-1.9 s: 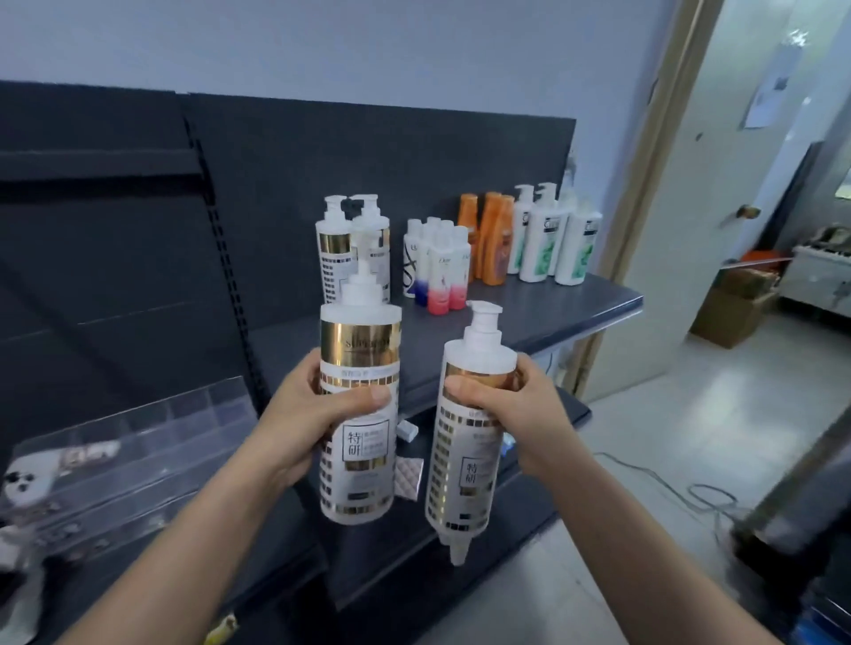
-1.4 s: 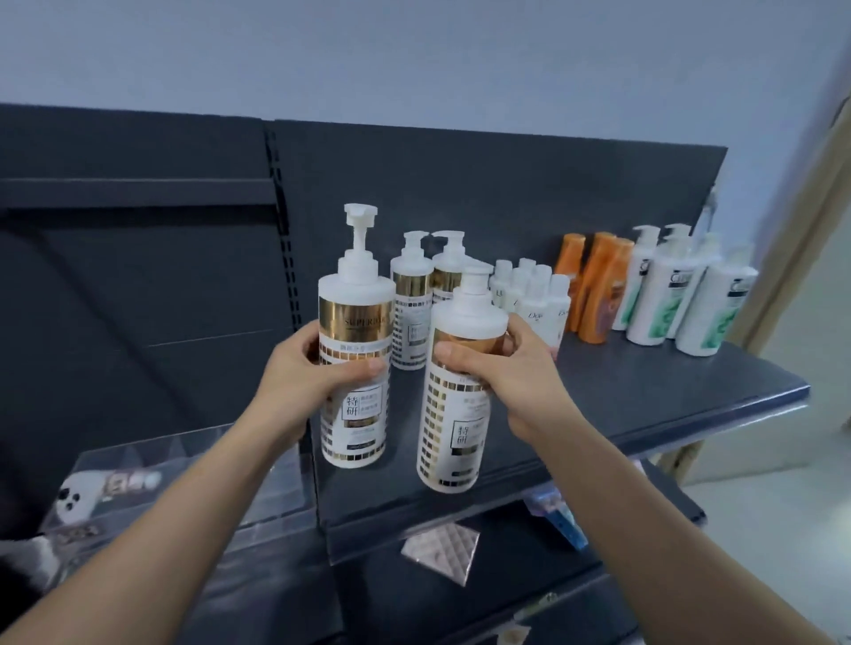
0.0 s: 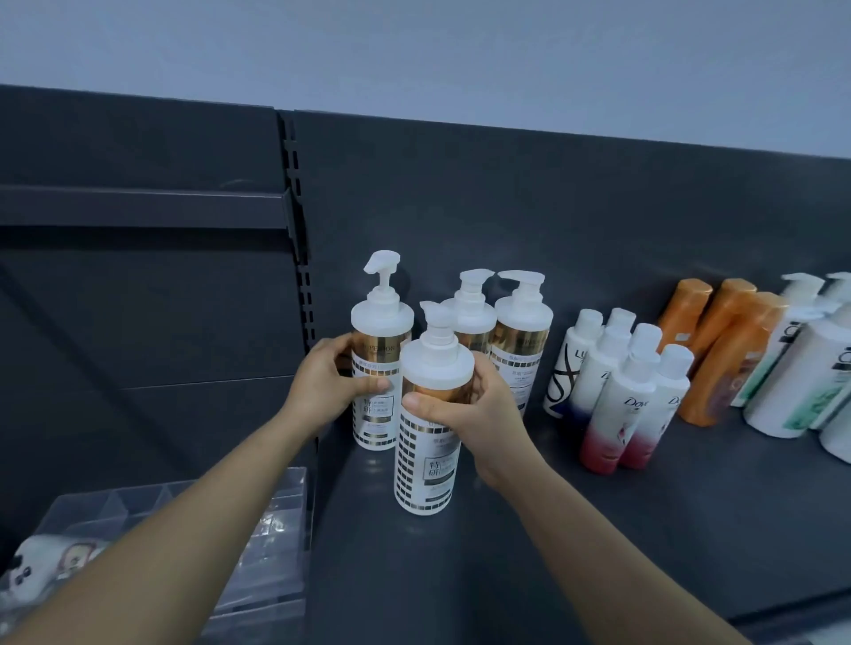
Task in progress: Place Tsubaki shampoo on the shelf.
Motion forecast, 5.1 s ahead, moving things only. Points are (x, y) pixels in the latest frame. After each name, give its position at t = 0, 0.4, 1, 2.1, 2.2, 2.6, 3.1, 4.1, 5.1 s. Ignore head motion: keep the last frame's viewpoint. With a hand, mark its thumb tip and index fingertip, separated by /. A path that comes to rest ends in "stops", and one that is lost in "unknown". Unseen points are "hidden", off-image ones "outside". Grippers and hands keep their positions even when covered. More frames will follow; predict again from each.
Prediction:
white and gold bottle with raised pump: (379, 375) (370, 353) stops
white and gold pump bottle: (431, 428) (400, 418) (392, 417) stops
left hand: (390, 386)/(375, 344) (357, 413)/(348, 361) (394, 463)/(381, 415) outside outside outside unknown
right hand: (405, 409)/(434, 356) (368, 398)/(408, 352) (382, 430)/(410, 382) outside outside unknown

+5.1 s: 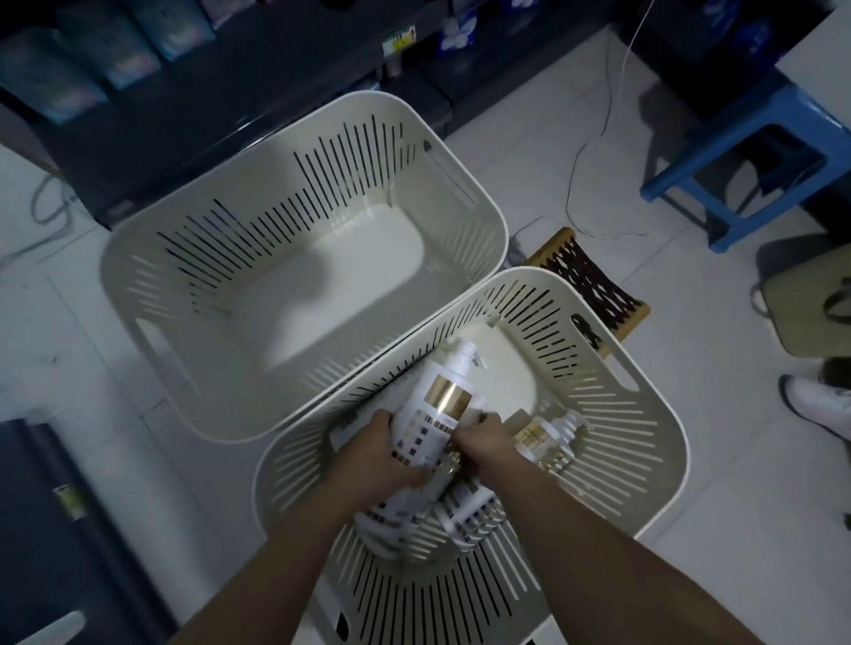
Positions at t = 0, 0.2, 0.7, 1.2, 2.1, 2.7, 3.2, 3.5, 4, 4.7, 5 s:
white and gold pump bottle: (419, 439) (409, 463) (407, 526) outside hidden hidden hidden hidden hidden hidden hidden
white and gold pump bottle: (432, 489) (449, 465) (470, 449) outside hidden hidden hidden hidden hidden hidden hidden
left hand: (433, 469)/(404, 429) (429, 483)/(414, 440) (424, 572)/(407, 461) outside unknown
right hand: (452, 420)/(469, 423) (441, 426)/(451, 437) (433, 430)/(465, 368) (245, 635)/(293, 448) unknown

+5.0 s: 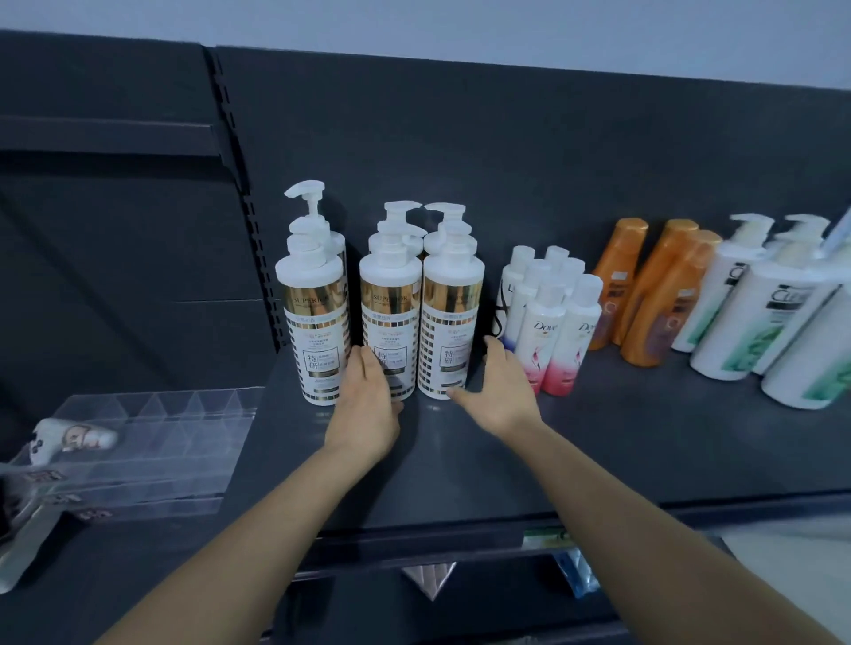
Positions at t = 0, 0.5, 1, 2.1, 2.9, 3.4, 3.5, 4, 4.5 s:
left hand: (397, 401)/(363, 340) (466, 499)/(465, 419) outside unknown
right hand: (448, 391)/(485, 337) (549, 522)/(597, 477) outside unknown

